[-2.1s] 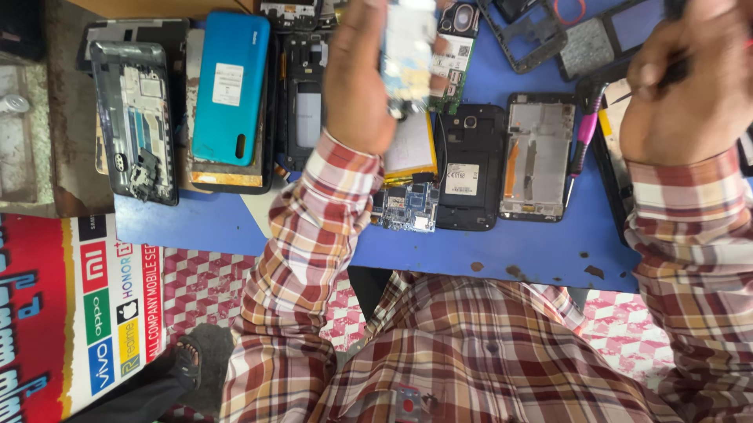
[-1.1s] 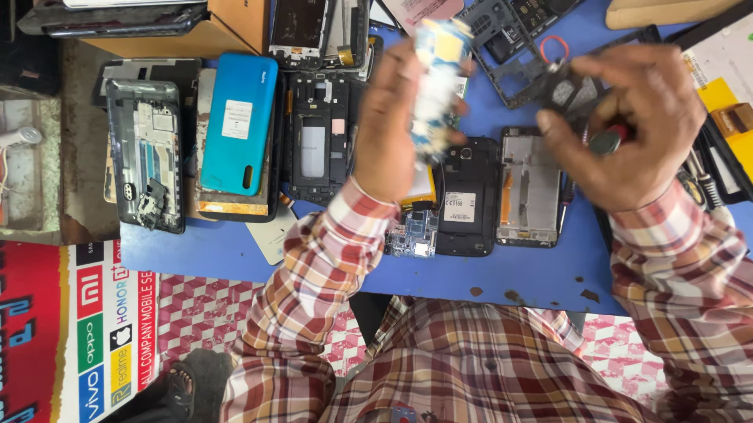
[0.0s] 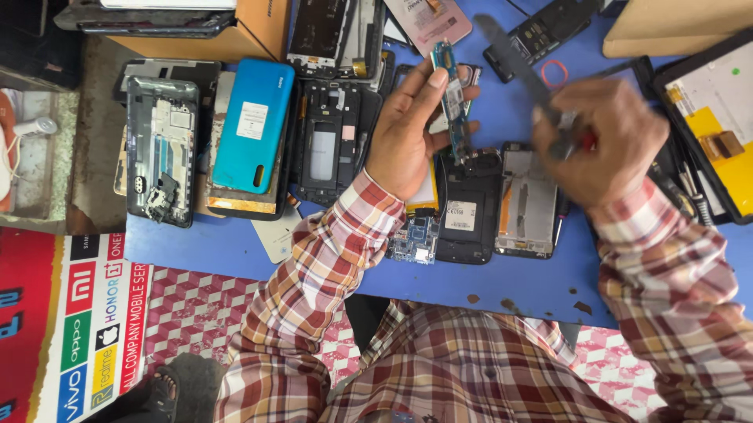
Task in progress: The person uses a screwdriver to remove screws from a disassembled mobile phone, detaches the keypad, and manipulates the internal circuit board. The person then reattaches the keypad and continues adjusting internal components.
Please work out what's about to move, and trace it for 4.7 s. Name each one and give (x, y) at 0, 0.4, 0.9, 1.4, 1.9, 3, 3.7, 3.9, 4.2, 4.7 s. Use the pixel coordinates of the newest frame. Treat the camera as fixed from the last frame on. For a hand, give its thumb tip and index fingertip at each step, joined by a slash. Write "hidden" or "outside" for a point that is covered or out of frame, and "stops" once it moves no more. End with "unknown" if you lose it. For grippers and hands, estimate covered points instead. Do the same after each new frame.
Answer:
phone circuit board with screen and white keypad contacts: (452, 103) (477, 124) (472, 116) (509, 124) (516, 121) (494, 111) (508, 120) (500, 125) (498, 124) (494, 127)
dark grey phone rear housing: (520, 73) (484, 108) (489, 107) (531, 113) (545, 110) (493, 105) (480, 99) (482, 98) (491, 111) (487, 113)
red screwdriver with black cap: (576, 142) (517, 208) (509, 183) (525, 185) (526, 182) (537, 177) (556, 183) (553, 186) (552, 187) (545, 194)
left hand: (434, 76)/(454, 56) (434, 89)/(485, 82) (464, 106)/(476, 57) (506, 151)/(512, 83) (508, 140)/(509, 84) (493, 122)/(470, 85) (485, 141)/(461, 67) (474, 137)/(443, 33) (477, 137)/(460, 49) (450, 118)/(462, 57)
right hand: (543, 106)/(563, 99) (464, 190)/(492, 165) (460, 192)/(497, 113) (477, 182)/(537, 101) (490, 179)/(510, 138) (481, 175)/(529, 96) (495, 182)/(527, 101) (493, 187)/(525, 107) (495, 182)/(528, 105) (485, 186)/(527, 109)

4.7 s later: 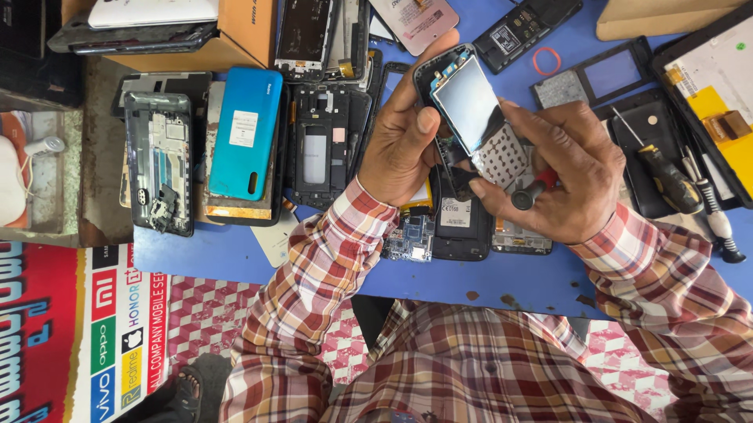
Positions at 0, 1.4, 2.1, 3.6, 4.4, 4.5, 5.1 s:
phone circuit board with screen and white keypad contacts: (480, 123) (464, 99) (509, 145) (491, 107) (482, 104) (482, 105) (503, 83)
dark grey phone rear housing: (451, 118) (462, 101) (511, 139) (487, 103) (475, 94) (475, 96) (500, 80)
red screwdriver with black cap: (535, 189) (569, 133) (595, 138) (514, 189) (569, 138) (571, 140) (579, 129)
left hand: (430, 118)/(444, 54) (436, 93)/(455, 59) (492, 163)/(500, 142) (482, 133)/(485, 98) (448, 99)/(465, 119) (445, 100)/(469, 109) (482, 133)/(471, 149)
right hand: (475, 183)/(511, 103) (503, 141)/(505, 114) (527, 140)/(538, 118) (491, 160)/(509, 136) (518, 151)/(531, 158) (517, 152)/(525, 152) (528, 141)/(529, 142)

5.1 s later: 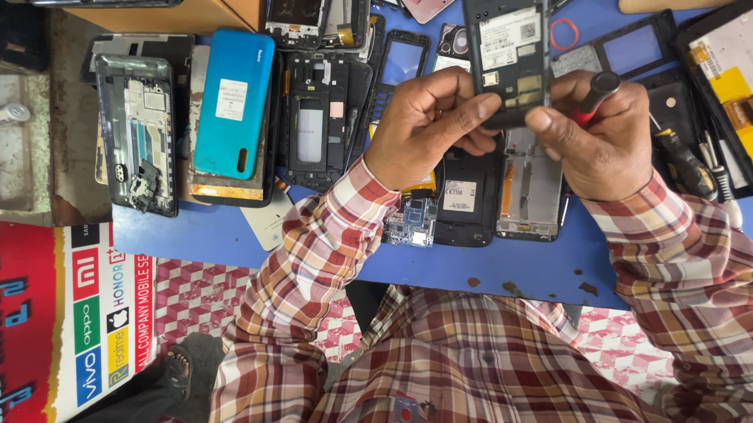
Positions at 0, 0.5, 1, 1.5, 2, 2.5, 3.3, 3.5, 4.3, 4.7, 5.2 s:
phone circuit board with screen and white keypad contacts: (512, 49) (505, 54) (479, 81) (511, 68) (523, 91) (510, 76) (520, 46) (519, 44) (512, 45) stops
dark grey phone rear housing: (509, 45) (502, 42) (477, 77) (507, 67) (520, 91) (510, 76) (520, 48) (519, 46) (512, 47) stops
red screwdriver with black cap: (592, 103) (569, 126) (521, 165) (533, 178) (628, 74) (601, 84) (589, 83) (581, 87) (592, 71) (586, 78) (578, 82)
left hand: (487, 105)/(473, 123) (484, 97)/(487, 80) (467, 81)/(454, 8) (494, 94)/(508, 74) (500, 106)/(521, 93) (496, 99)/(504, 77) (494, 103)/(502, 73) (495, 100)/(503, 79) (491, 91)/(490, 124) (490, 90)/(485, 127) (504, 108)/(482, 129)
right hand: (536, 116)/(536, 117) (518, 118)/(544, 111) (496, 130)/(522, 120) (483, 161)/(517, 129) (559, 73)/(573, 48) (545, 103)/(551, 74) (533, 97)/(541, 85) (527, 103)/(531, 90) (546, 88)/(535, 82) (546, 88)/(534, 96) (533, 98)/(524, 103)

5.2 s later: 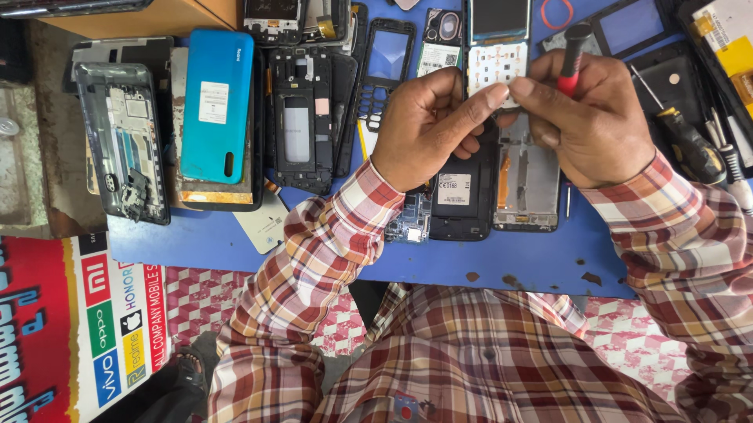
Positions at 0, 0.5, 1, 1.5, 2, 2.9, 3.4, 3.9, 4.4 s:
phone circuit board with screen and white keypad contacts: (498, 35) (494, 31) (464, 49) (522, 37) (520, 33) (469, 81) (489, 108) (529, 39) (506, 60)
dark grey phone rear housing: (498, 38) (494, 33) (464, 49) (522, 37) (520, 33) (469, 79) (489, 104) (525, 36) (509, 53)
red screwdriver with black cap: (571, 66) (569, 80) (553, 99) (614, 69) (600, 64) (544, 105) (576, 109) (625, 47) (623, 60)
left hand: (493, 98)/(474, 121) (491, 96)/(483, 108) (476, 84)/(469, 39) (502, 127)/(500, 62) (502, 109)/(480, 119) (452, 69)/(455, 38) (480, 96)/(481, 69) (492, 111)/(491, 63) (458, 97)/(464, 52)
right hand: (524, 85)/(515, 91) (516, 89)/(509, 89) (504, 97)/(515, 84) (542, 68)/(548, 65) (540, 71)/(543, 72) (496, 111)/(507, 87) (515, 103)/(536, 93) (572, 44)/(586, 20) (554, 55)/(595, 16)

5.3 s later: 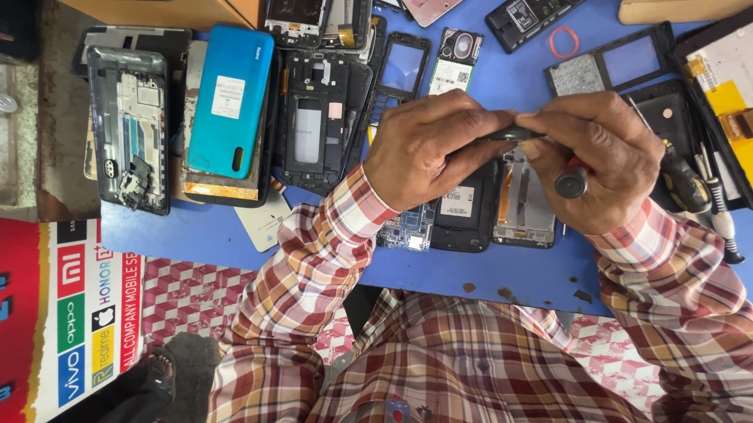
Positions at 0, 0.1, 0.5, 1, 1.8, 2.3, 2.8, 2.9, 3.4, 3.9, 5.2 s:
phone circuit board with screen and white keypad contacts: (508, 140) (510, 139) (512, 135) (513, 131) (490, 156) (488, 158) (482, 164) (479, 159) (508, 153) (523, 147) (532, 130)
dark grey phone rear housing: (508, 134) (510, 133) (510, 123) (513, 125) (488, 150) (483, 144) (477, 119) (476, 116) (503, 127) (485, 115) (520, 115)
red screwdriver with black cap: (574, 176) (573, 180) (588, 153) (596, 158) (589, 168) (587, 175) (596, 197) (591, 194) (582, 171) (621, 139) (642, 115)
left hand: (504, 150)/(510, 115) (506, 150)/(511, 116) (507, 140)/(510, 98) (513, 145)/(505, 115) (502, 148)/(490, 141) (483, 120)/(489, 128) (453, 75)/(471, 84) (452, 71)/(469, 80) (488, 134)/(490, 102) (493, 171)/(481, 120) (501, 142)/(520, 96)
right hand: (517, 136)/(529, 115) (522, 130)/(533, 114) (532, 123)/(538, 94) (530, 129)/(537, 108) (523, 146)/(557, 113) (510, 145)/(557, 115) (526, 156)/(567, 133) (527, 152)/(563, 128) (522, 142)/(535, 120) (546, 134)/(551, 124) (558, 112)/(563, 101)

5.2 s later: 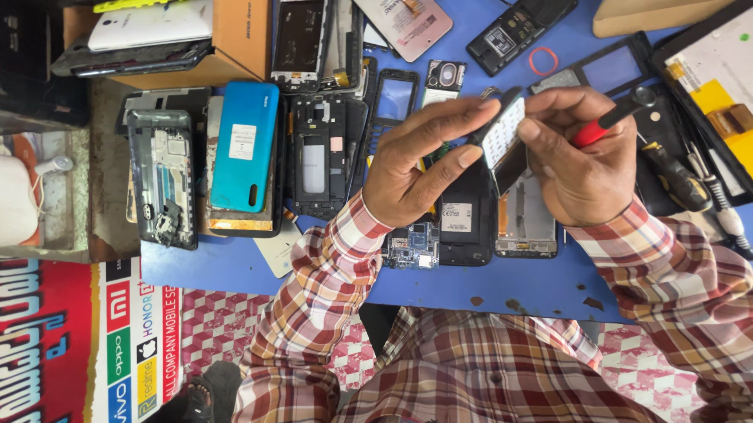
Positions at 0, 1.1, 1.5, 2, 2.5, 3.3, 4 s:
phone circuit board with screen and white keypad contacts: (505, 145) (483, 154) (475, 153) (480, 156) (482, 163) (465, 110) (481, 114)
dark grey phone rear housing: (492, 132) (483, 146) (475, 146) (482, 147) (481, 155) (462, 111) (478, 114)
red screwdriver with black cap: (606, 121) (579, 128) (572, 131) (578, 137) (584, 156) (497, 169) (517, 159)
left hand: (475, 158)/(485, 116) (468, 138)/(476, 104) (468, 126)/(478, 102) (472, 138)/(483, 106) (477, 152)/(483, 121) (435, 110)/(431, 73) (461, 137)/(436, 74)
right hand: (529, 126)/(532, 116) (504, 136)/(512, 115) (501, 140)/(515, 129) (507, 142)/(525, 120) (511, 143)/(526, 122) (456, 177)/(488, 88) (479, 152)/(500, 84)

